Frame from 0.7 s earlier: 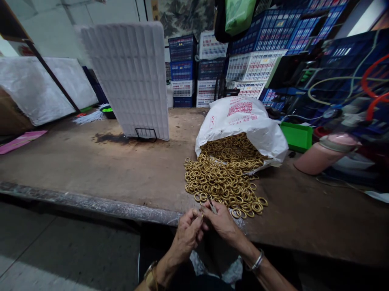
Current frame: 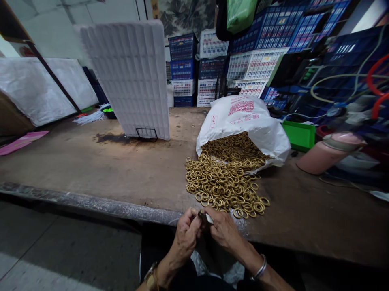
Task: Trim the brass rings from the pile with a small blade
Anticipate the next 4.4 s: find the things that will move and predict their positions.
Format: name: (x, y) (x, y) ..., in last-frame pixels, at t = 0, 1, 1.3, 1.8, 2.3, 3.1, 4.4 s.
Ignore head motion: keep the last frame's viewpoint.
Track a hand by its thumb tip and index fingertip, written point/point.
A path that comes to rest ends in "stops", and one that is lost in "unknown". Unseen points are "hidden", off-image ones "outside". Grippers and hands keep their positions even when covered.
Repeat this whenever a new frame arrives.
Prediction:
small blade: (208, 218) (193, 201) (195, 197) (205, 202) (203, 204) (204, 206) (204, 196)
brass ring: hidden hidden hidden (195, 204) (194, 217) (196, 214) hidden
left hand: (201, 214)/(200, 222) (186, 213)/(188, 218) (186, 212)/(187, 219) (189, 206)/(188, 202) (193, 217)/(199, 212) (195, 213)/(196, 226) (191, 217)/(193, 213)
right hand: (214, 224)/(204, 222) (203, 201)/(198, 200) (201, 200)/(199, 197) (199, 202)/(199, 204) (197, 218)/(198, 215) (195, 207)/(200, 214) (210, 199)/(207, 195)

